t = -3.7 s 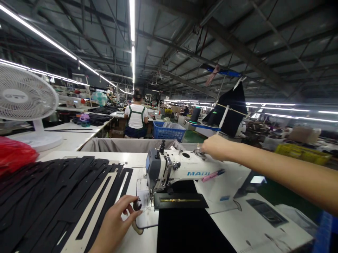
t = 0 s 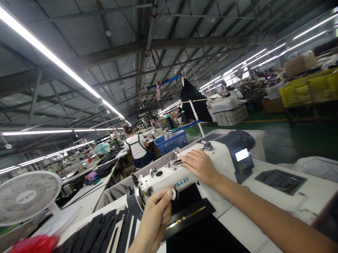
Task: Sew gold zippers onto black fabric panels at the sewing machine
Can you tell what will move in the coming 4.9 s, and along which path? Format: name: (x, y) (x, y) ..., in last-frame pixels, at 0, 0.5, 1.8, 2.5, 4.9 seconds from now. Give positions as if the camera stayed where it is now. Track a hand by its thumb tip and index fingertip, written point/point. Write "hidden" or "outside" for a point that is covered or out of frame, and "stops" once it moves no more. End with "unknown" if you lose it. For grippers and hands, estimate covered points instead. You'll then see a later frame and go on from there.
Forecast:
pink thread snips: (181, 162) (201, 175) stops
metal bobbin with black thread: (174, 194) outside outside outside hidden
left hand: (174, 193)/(176, 194) (169, 248)/(174, 245) outside outside unknown
right hand: (181, 164)/(179, 161) (180, 222)/(156, 210) outside outside unknown

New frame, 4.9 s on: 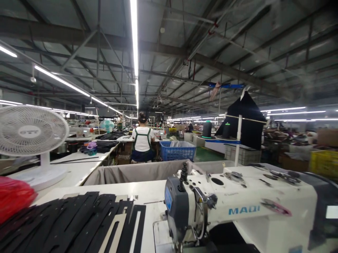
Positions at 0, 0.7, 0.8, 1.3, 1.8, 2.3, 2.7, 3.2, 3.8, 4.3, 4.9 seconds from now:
black fabric panel with gold zipper: (227, 242) (227, 242) (227, 242) (227, 242) outside outside outside outside outside outside outside

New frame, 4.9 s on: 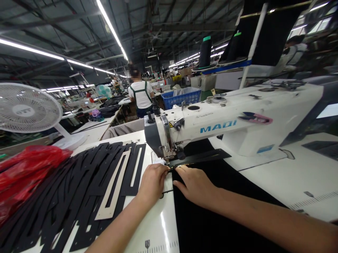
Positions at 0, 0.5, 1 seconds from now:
right hand: (176, 180)/(176, 175) (181, 177)/(173, 167) (180, 174)/(172, 165)

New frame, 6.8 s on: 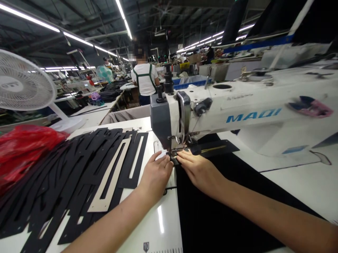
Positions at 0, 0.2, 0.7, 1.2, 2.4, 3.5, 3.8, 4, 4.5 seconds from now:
black fabric panel with gold zipper: (222, 200) (220, 199) (219, 194) (220, 196) (220, 192) (215, 189) (215, 188) (214, 188) (218, 189)
right hand: (184, 163)/(174, 161) (184, 161)/(176, 162) (197, 140)/(194, 146) (197, 139)/(195, 147) (183, 163)/(174, 163) (181, 160)/(172, 160) (182, 159)/(174, 163) (180, 159)/(173, 163) (180, 159)/(172, 159)

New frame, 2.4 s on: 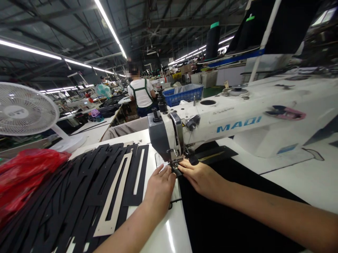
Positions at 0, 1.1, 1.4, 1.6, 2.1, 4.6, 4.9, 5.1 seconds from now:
black fabric panel with gold zipper: (224, 200) (220, 198) (219, 196) (219, 197) (222, 198) (237, 208) (231, 209) (233, 220)
left hand: (171, 178)/(175, 178) (170, 174)/(174, 176) (170, 174)/(174, 176) (169, 174)/(174, 175) (171, 172)/(174, 175) (176, 189)/(181, 189) (177, 189)/(181, 190) (176, 189)/(180, 192)

